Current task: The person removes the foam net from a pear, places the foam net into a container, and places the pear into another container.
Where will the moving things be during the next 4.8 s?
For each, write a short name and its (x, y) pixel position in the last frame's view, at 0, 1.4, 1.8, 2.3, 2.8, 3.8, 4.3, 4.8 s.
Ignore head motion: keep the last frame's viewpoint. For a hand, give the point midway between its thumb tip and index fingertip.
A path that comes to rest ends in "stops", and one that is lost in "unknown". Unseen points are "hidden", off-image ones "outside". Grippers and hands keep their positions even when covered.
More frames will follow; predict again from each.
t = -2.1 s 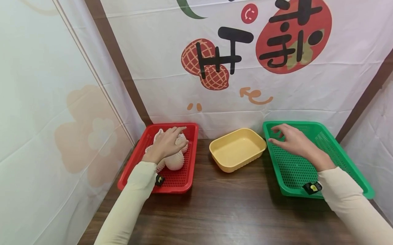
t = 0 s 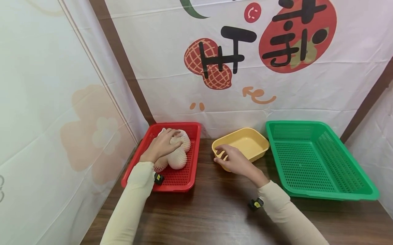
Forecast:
left hand: (174, 137) (176, 152) (175, 157) (175, 157) (175, 159) (175, 156) (176, 154) (176, 152)
right hand: (207, 155) (188, 160) stops

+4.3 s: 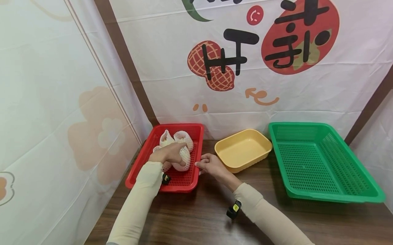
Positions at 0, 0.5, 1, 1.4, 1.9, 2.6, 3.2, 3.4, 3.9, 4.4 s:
pale yellow pear: (182, 159) (183, 158) (185, 155) (186, 153) (189, 150) (194, 149) (197, 148) (199, 148) (202, 148) (207, 147)
white foam net: (182, 159) (183, 157) (185, 155) (187, 152) (190, 149) (195, 149) (198, 148) (199, 148) (202, 147) (207, 146)
left hand: (179, 155) (179, 153) (181, 152) (182, 150) (185, 149) (190, 147) (193, 145) (194, 144) (196, 146) (199, 145)
right hand: (189, 161) (189, 161) (189, 161) (189, 161) (191, 155) (190, 152) (193, 152) (194, 152) (198, 150) (204, 149)

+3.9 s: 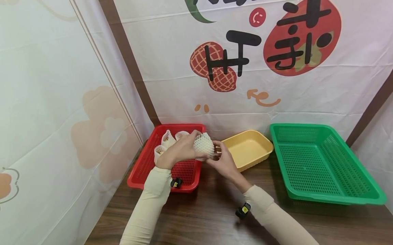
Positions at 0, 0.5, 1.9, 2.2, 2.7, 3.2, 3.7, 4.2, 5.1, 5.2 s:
pale yellow pear: (203, 148) (208, 147) (226, 148) (230, 148) (231, 150) (235, 152) (238, 160) (240, 167) (239, 183) (239, 183)
white foam net: (203, 147) (208, 146) (226, 147) (230, 147) (231, 149) (235, 151) (238, 159) (240, 167) (239, 183) (239, 183)
left hand: (197, 146) (200, 145) (218, 148) (219, 148) (221, 151) (223, 154) (226, 161) (229, 167) (230, 183) (229, 184)
right hand: (200, 150) (206, 149) (224, 150) (228, 151) (231, 152) (234, 154) (236, 161) (238, 168) (236, 183) (236, 184)

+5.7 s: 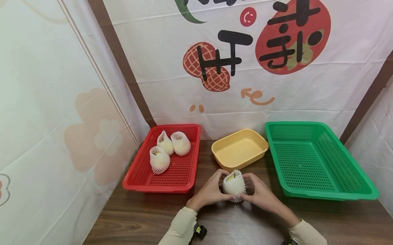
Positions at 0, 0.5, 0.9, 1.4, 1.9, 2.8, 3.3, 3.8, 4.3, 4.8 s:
right hand: (232, 186) (232, 187) (231, 187) (229, 173) (220, 174) (223, 181) (224, 184) stops

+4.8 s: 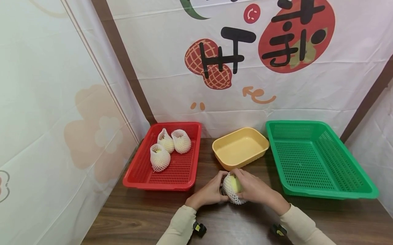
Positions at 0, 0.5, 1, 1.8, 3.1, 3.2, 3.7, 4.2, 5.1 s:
pale yellow pear: (235, 186) (235, 186) (235, 186) (236, 184) (236, 180) (236, 180) (236, 178) (237, 176) (241, 170)
right hand: (225, 185) (225, 185) (225, 185) (225, 185) (226, 180) (226, 180) (226, 177) (226, 176) (229, 170)

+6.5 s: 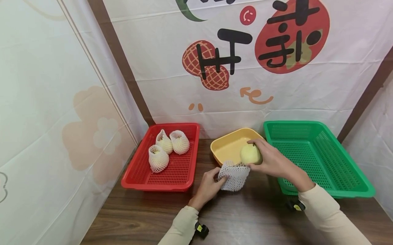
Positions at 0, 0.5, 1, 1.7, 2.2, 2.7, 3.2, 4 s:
pale yellow pear: (250, 155) (254, 150) (258, 144) (259, 140) (262, 136) (267, 134) (270, 132) (275, 130)
white foam net: (233, 176) (231, 171) (229, 166) (231, 158) (233, 153) (237, 149) (241, 143) (244, 138)
left hand: (219, 175) (217, 169) (216, 166) (219, 159) (221, 155) (225, 151) (229, 145) (231, 139)
right hand: (239, 154) (243, 150) (247, 143) (248, 140) (252, 136) (256, 132) (259, 131) (265, 128)

